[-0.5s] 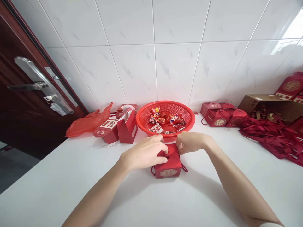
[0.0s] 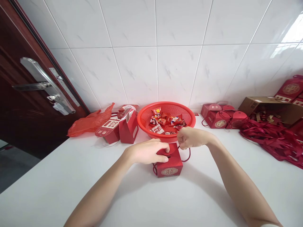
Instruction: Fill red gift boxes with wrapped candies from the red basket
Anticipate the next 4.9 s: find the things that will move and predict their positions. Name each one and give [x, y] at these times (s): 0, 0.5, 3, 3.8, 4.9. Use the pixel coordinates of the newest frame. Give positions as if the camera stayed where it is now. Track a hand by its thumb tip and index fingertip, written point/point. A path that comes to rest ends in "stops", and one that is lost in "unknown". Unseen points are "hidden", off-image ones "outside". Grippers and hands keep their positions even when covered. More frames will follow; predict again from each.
red gift box with gold emblem: [169, 161] [175, 160] hidden [243, 127] [243, 127]
left hand: [167, 160]/[166, 158] [173, 159]/[178, 149] [176, 143]/[178, 140] [115, 113]/[114, 111] [114, 132]/[112, 128]
right hand: [183, 148]/[184, 147] [181, 140]/[183, 139] unknown

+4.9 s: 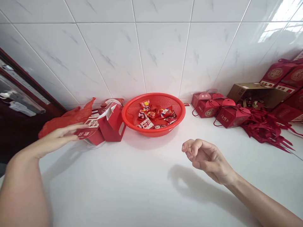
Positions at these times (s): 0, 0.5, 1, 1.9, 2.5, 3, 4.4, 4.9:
red gift box with white interior: [93, 132] [93, 131] [110, 138] [148, 153] [147, 162] [151, 159] [157, 149] [157, 149]
left hand: [89, 133]/[90, 127] [85, 126]/[86, 125] unknown
right hand: [193, 164]/[195, 158] [189, 160]/[190, 160] [176, 160]/[171, 156] [164, 152]/[164, 153] [169, 149]/[168, 152] [170, 139]/[174, 144] [168, 97]/[169, 101] [166, 105]/[165, 105]

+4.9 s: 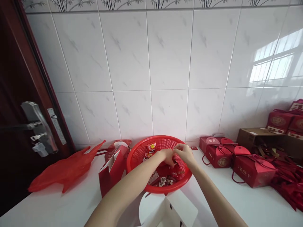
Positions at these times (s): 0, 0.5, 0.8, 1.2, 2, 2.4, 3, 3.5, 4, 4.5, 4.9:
bunch of red wrapped candies: hidden [164, 154] [170, 147] [172, 149] [172, 149] [177, 148] stops
left hand: [171, 168]/[173, 163] [160, 152]/[158, 152] [165, 147]/[162, 147] [169, 148]/[167, 146] [171, 144]/[170, 146] [175, 180]/[174, 173] [171, 168]/[172, 163] [172, 152]/[164, 152] [170, 146]/[174, 144] [175, 146]/[170, 144] [176, 145]/[172, 149]

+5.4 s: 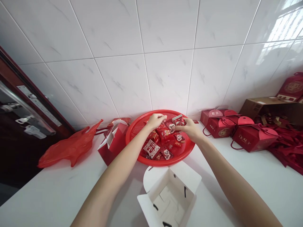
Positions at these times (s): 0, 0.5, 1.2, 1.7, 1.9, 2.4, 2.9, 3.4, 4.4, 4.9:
left hand: [166, 117]/[166, 122] [156, 130]/[154, 129] [160, 135]/[167, 133] [156, 146]/[158, 140] [154, 145]/[155, 136] [158, 128]/[158, 126] [166, 131]/[167, 130] [154, 158]/[156, 152] [169, 159]/[166, 153] [172, 124]/[167, 125]
right hand: [171, 127]/[171, 124] [170, 128]/[174, 128] [171, 126]/[175, 128] [171, 127]/[174, 128] [170, 127]/[174, 128] [171, 127]/[174, 128] [171, 127]/[175, 128] [171, 127]/[174, 128] [171, 127]/[174, 128] [174, 120]/[176, 123]

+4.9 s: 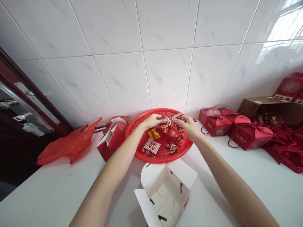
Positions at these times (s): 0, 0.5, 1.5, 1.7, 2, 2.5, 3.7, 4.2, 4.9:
left hand: [171, 123]/[165, 123] [164, 119]/[162, 113] [172, 127]/[170, 127] [172, 127]/[170, 128] [172, 124]/[170, 126] [171, 121]/[168, 123] [154, 156]/[151, 149] [162, 155]/[164, 149] [165, 122]/[167, 122]
right hand: [172, 118]/[175, 122] [172, 118]/[175, 121] [171, 126]/[174, 123] [171, 127]/[174, 123] [171, 125]/[174, 121] [173, 122]/[176, 120] [173, 121]/[177, 121] stops

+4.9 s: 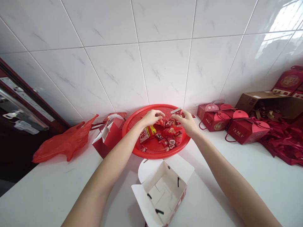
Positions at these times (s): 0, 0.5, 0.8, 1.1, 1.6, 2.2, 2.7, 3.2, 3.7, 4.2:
left hand: [162, 119]/[165, 118] [171, 135]/[172, 132] [174, 139]/[172, 130] [171, 131]/[172, 127] [159, 118]/[162, 115] [171, 137]/[176, 134] [169, 134]/[176, 133] [168, 118]/[164, 119] [175, 122]/[171, 120] [174, 117]/[173, 112]
right hand: [171, 115]/[173, 116] [172, 115]/[175, 116] [173, 115]/[175, 116] [172, 115]/[175, 116] [173, 110]/[176, 114] [174, 110]/[176, 114] [173, 110]/[176, 114] [174, 110]/[176, 113] [172, 114]/[176, 114] [174, 113]/[178, 114]

